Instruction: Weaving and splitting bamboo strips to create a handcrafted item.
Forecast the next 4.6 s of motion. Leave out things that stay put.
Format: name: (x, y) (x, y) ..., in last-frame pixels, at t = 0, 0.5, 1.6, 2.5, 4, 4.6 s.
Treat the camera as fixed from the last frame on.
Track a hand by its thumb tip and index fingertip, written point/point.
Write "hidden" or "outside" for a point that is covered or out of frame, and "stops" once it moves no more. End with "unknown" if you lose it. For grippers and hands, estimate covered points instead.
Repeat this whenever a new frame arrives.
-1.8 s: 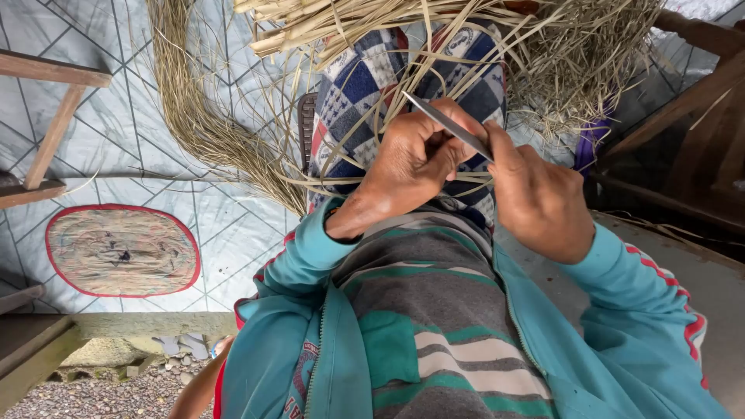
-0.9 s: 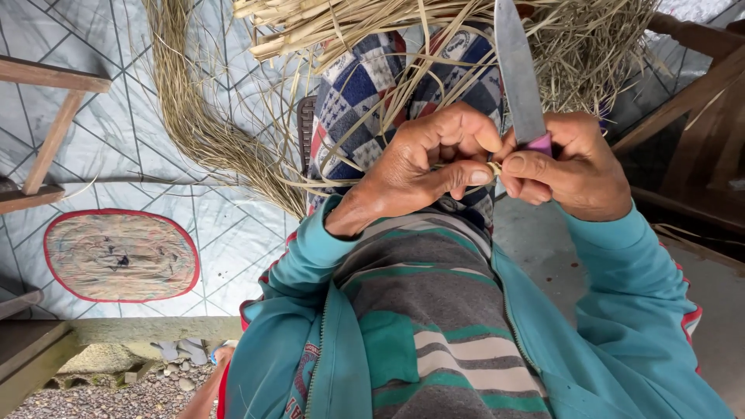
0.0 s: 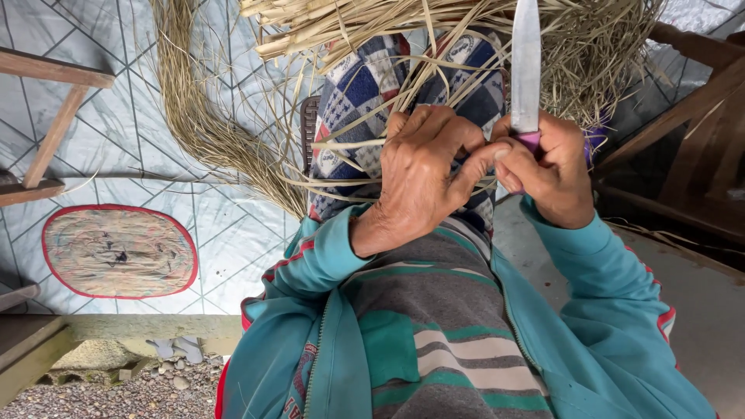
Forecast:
knife with purple handle: (525, 99) (522, 94) (530, 98) (544, 95) (578, 93) (585, 87)
long pale bamboo strip: (487, 149) (481, 134) (482, 131) (492, 142) (505, 135) (512, 132)
left hand: (502, 149)/(474, 150) (473, 137)/(473, 149) (476, 134)/(476, 143) (479, 140)/(484, 151) (502, 139)/(503, 156) (497, 138)/(490, 160)
right hand: (495, 142)/(495, 148) (490, 130)/(485, 147) (496, 129)/(488, 143) (503, 136)/(498, 144) (517, 125)/(509, 128) (527, 120)/(522, 121)

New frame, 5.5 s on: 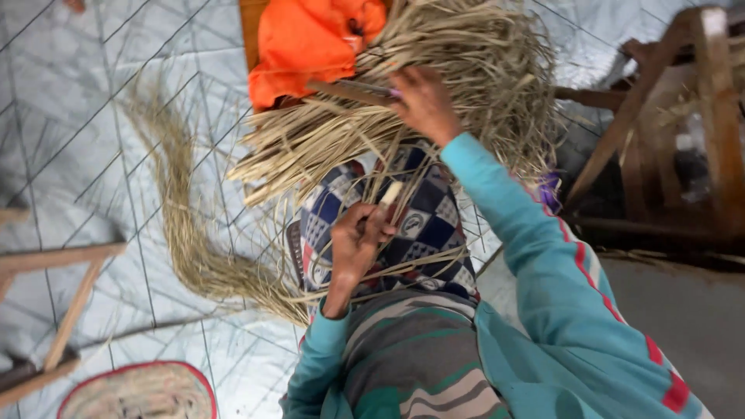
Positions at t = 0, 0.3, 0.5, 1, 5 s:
knife with purple handle: (375, 90) (392, 80) (392, 80) hidden hidden
long pale bamboo strip: (390, 196) (378, 179) (391, 184) (392, 200) (369, 245)
left hand: (380, 217)/(387, 218) (368, 195)/(377, 198) (379, 198)/(389, 198) (383, 221)/(385, 234) (337, 195)/(349, 201)
right hand: (389, 100)/(388, 73) (400, 176)/(368, 174) (384, 179)/(370, 174) (396, 181)/(386, 185) (571, 150)/(558, 154)

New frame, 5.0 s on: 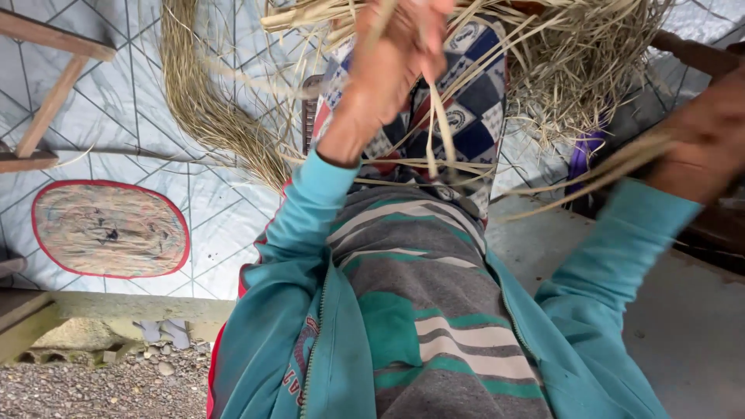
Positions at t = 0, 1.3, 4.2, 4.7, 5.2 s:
long pale bamboo strip: (436, 99) (549, 116) (462, 69) (450, 89) (442, 43)
left hand: (422, 10)/(440, 21) (478, 176)/(477, 192) (409, 124)/(401, 114) (406, 125)/(402, 132) (390, 84)/(391, 94)
right hand: (731, 68)/(709, 71) (639, 56)/(623, 79) unknown

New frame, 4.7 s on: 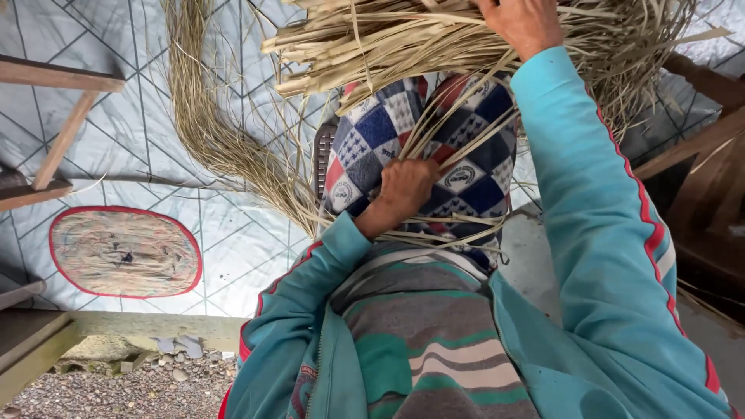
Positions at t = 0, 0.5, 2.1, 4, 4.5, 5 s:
flat bamboo stick: hidden (614, 46) (615, 101) (638, 83) (657, 129) (687, 158)
long pale bamboo strip: (471, 142) (467, 109) (561, 89) (372, 119) (557, 136) (683, 139)
left hand: (427, 176)/(423, 183) (414, 147)/(414, 156) (555, 137)/(572, 112) (135, 224)/(134, 227) unknown

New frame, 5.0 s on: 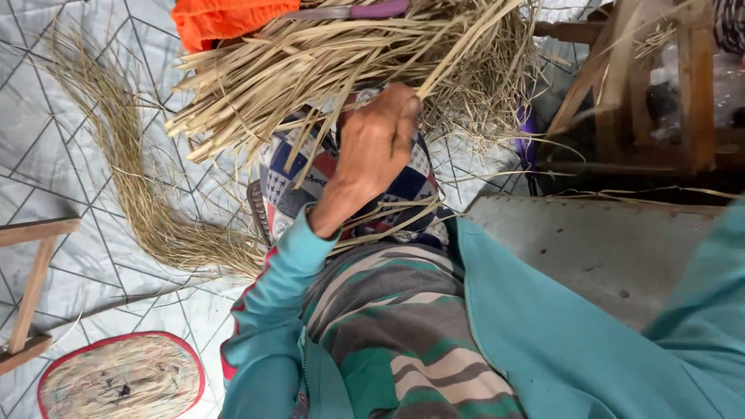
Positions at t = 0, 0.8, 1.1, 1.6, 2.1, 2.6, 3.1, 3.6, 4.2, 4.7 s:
flat bamboo stick: (523, 81) (575, 102) (467, 71) (437, 88) (406, 91) (402, 99) (398, 109) (490, 72) (433, 93) (457, 73)
long pale bamboo strip: (454, 56) (447, 71) (422, 118) (402, 129) (457, 111) (427, 180) (406, 176) (375, 189) (413, 135) (357, 174)
left hand: (406, 109)/(418, 106) (401, 130)/(396, 144) (404, 137)/(398, 150) (395, 146)/(398, 143) (404, 149)/(401, 157) (359, 235)/(349, 257) (397, 177)/(388, 183) (285, 279)/(267, 302) (405, 139)/(403, 148) (267, 240)/(277, 255)

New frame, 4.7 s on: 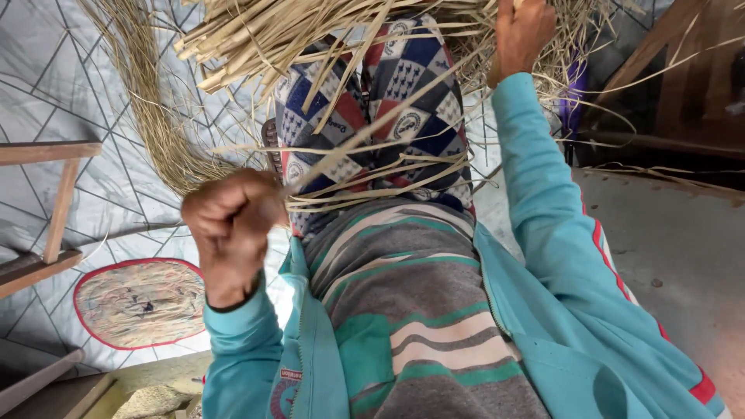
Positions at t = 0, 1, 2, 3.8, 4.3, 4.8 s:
flat bamboo stick: (517, 5) (478, 3) outside hidden (445, 33) (342, 70)
long pale bamboo strip: (384, 120) (427, 100) (457, 24) hidden (241, 185) hidden
left hand: (276, 186)/(286, 204) (399, 145)/(373, 180) unknown
right hand: outside outside/(466, 19) outside (687, 6)/(668, 19) (421, 25)/(432, 38) (315, 86)/(330, 104)

